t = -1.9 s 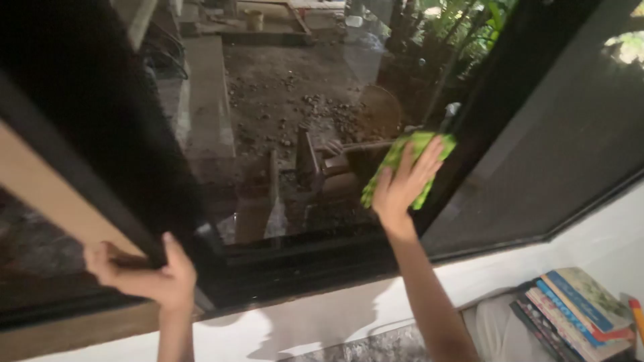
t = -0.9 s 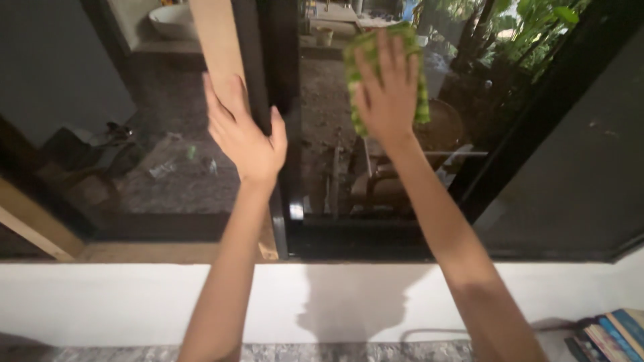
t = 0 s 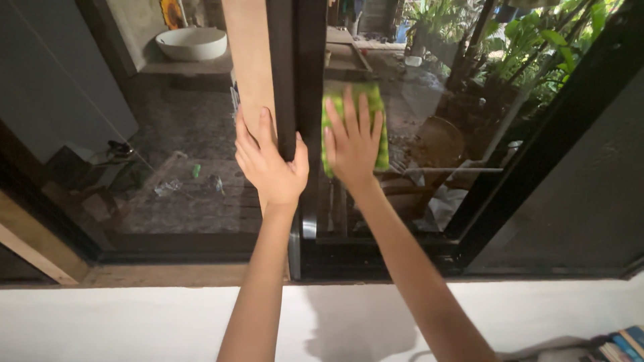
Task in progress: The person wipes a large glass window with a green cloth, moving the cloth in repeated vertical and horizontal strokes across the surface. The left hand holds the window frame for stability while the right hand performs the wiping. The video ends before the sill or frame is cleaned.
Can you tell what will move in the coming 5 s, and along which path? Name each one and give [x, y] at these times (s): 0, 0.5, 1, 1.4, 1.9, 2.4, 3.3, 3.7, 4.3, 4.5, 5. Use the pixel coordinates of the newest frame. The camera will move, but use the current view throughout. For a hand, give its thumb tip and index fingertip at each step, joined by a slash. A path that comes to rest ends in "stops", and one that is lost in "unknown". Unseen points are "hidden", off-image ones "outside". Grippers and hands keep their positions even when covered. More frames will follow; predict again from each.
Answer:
green striped cloth: [355, 129] [359, 62] [354, 113] [352, 69] [414, 90] [484, 147] [439, 176] [493, 110] [438, 162] [495, 122] [422, 91]
left hand: [300, 131]/[266, 106] [298, 137]/[263, 111] [300, 138]/[264, 111] [297, 138]/[263, 113] [289, 142]/[251, 116] [292, 142]/[237, 124] [293, 142]/[237, 127] stops
right hand: [326, 125]/[325, 97] [337, 50]/[337, 13] [326, 105]/[328, 78] [332, 54]/[325, 27] [378, 88]/[392, 54] [465, 134]/[499, 110] [410, 173]/[418, 152] [479, 89]/[521, 68] [409, 155]/[420, 137] [479, 106]/[513, 84] [390, 88]/[402, 55]

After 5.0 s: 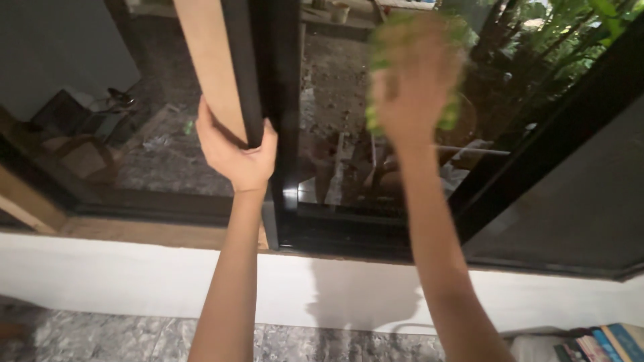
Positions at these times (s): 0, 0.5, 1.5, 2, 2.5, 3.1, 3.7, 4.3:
green striped cloth: [416, 72] [371, 81] [362, 129] [482, 158] [452, 192] [348, 194] [408, 157] [346, 218]
right hand: [382, 66]/[398, 29] [337, 80]/[337, 49] [327, 133]/[323, 107] [467, 139]/[493, 122] [433, 187]/[461, 169] [327, 194]/[325, 182] [388, 150]/[416, 130] [334, 233]/[315, 218]

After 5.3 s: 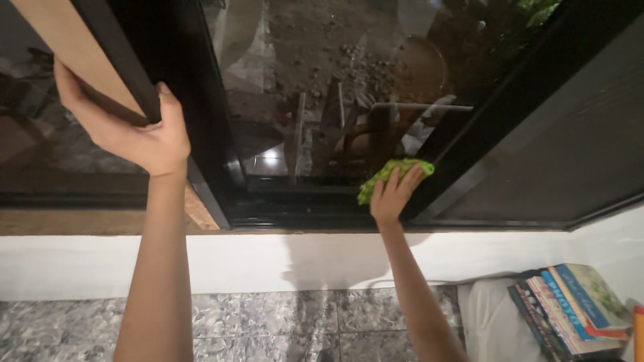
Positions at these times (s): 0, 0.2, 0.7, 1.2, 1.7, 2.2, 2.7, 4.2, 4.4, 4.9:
green striped cloth: [395, 180] [409, 164] [436, 120] [405, 162] [306, 122] [395, 169] [366, 120] [377, 167] [430, 135] [334, 137]
left hand: [162, 79]/[67, 61] [163, 81]/[67, 61] [166, 85]/[67, 61] [167, 78]/[73, 55] [167, 78]/[72, 54] [166, 76]/[59, 52] [163, 81]/[57, 51] [162, 73]/[48, 47] [170, 72]/[54, 49] [168, 79]/[53, 53]
right hand: [380, 177]/[397, 163] [390, 162]/[409, 146] [422, 110]/[451, 86] [387, 156]/[407, 139] [276, 117]/[284, 93] [371, 168]/[386, 152] [348, 105]/[356, 89] [352, 164]/[355, 147] [407, 126]/[427, 105] [315, 124]/[321, 108]

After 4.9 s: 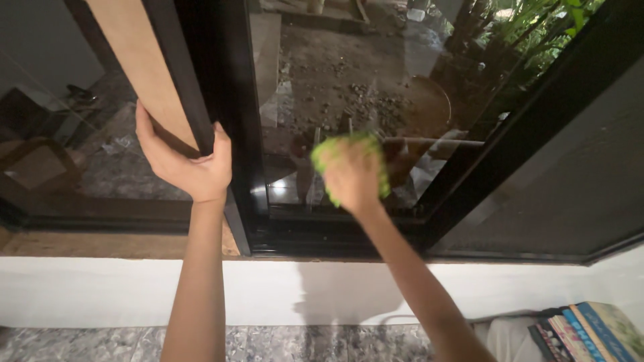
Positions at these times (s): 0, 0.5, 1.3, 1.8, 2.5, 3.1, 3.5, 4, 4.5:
green striped cloth: [350, 168] [369, 171] [320, 183] [361, 123] [467, 79] [397, 125] [293, 111] [402, 158] [322, 130]
left hand: [221, 122]/[141, 104] [217, 125]/[144, 106] [214, 129]/[144, 105] [228, 115]/[144, 94] [215, 108]/[132, 92] [213, 109]/[131, 82] [220, 118]/[139, 89] [216, 113]/[132, 77] [218, 113]/[136, 83]
right hand: [332, 156]/[339, 141] [345, 171]/[331, 163] [322, 179]/[301, 182] [324, 132]/[324, 106] [458, 66]/[497, 40] [407, 107]/[442, 90] [266, 119]/[270, 92] [394, 154]/[421, 137] [305, 126]/[315, 101]

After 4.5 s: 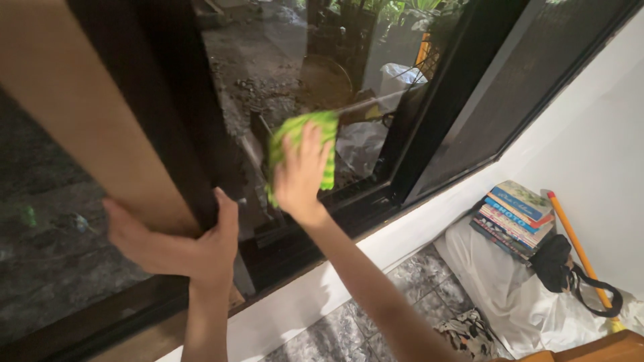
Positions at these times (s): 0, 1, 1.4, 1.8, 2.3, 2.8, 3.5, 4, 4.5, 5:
green striped cloth: [303, 156] [288, 154] [292, 196] [289, 128] [291, 202] [362, 130] [308, 189] [384, 122] [321, 195] [388, 128]
right hand: [282, 158]/[285, 130] [264, 165]/[256, 147] [276, 212]/[261, 202] [259, 141]/[263, 107] [266, 221]/[261, 209] [345, 128]/[364, 99] [289, 193]/[302, 173] [379, 115]/[406, 89] [310, 192]/[327, 172] [382, 119]/[409, 95]

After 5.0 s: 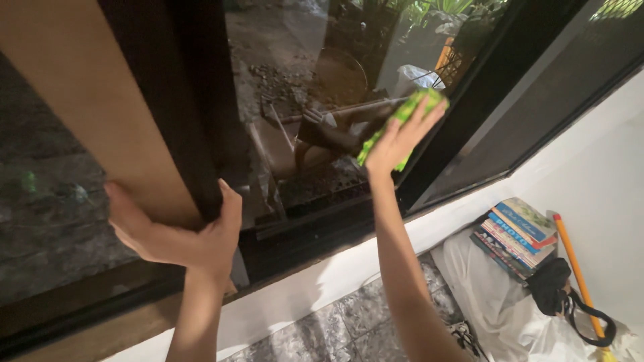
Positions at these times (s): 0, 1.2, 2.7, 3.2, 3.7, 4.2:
green striped cloth: [404, 130] [302, 186] [317, 173] [325, 174] [411, 126] [281, 216]
left hand: [216, 178]/[119, 192] [219, 184]/[124, 196] [313, 203]/[313, 195] [348, 171]/[336, 151] [437, 136]/[444, 106] [302, 204]/[283, 192]
right hand: [399, 120]/[430, 98] [276, 195]/[278, 179] [322, 171]/[324, 141] [386, 198]/[391, 180] [387, 216]/[384, 211] [385, 210]/[382, 206]

